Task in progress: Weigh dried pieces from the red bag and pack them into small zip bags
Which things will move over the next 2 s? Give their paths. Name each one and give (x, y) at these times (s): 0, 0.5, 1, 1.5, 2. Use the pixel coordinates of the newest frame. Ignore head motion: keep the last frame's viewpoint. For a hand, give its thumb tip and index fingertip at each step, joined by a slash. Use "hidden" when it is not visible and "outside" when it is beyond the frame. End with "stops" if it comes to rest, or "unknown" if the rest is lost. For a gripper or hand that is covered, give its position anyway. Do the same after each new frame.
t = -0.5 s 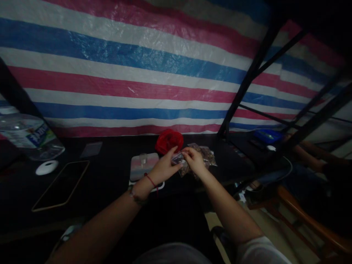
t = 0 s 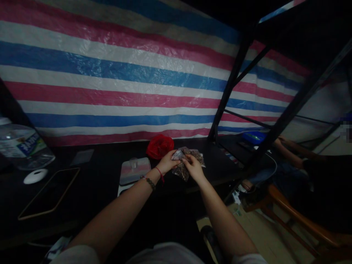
left hand: (182, 162)/(179, 151) (166, 158)/(167, 155) (104, 177)/(106, 177) (118, 195)/(115, 178) (131, 184)/(127, 169)
right hand: (184, 159)/(183, 155) (188, 160)/(189, 158) (166, 163)/(164, 161) (165, 173)/(159, 169) (158, 190)/(161, 173)

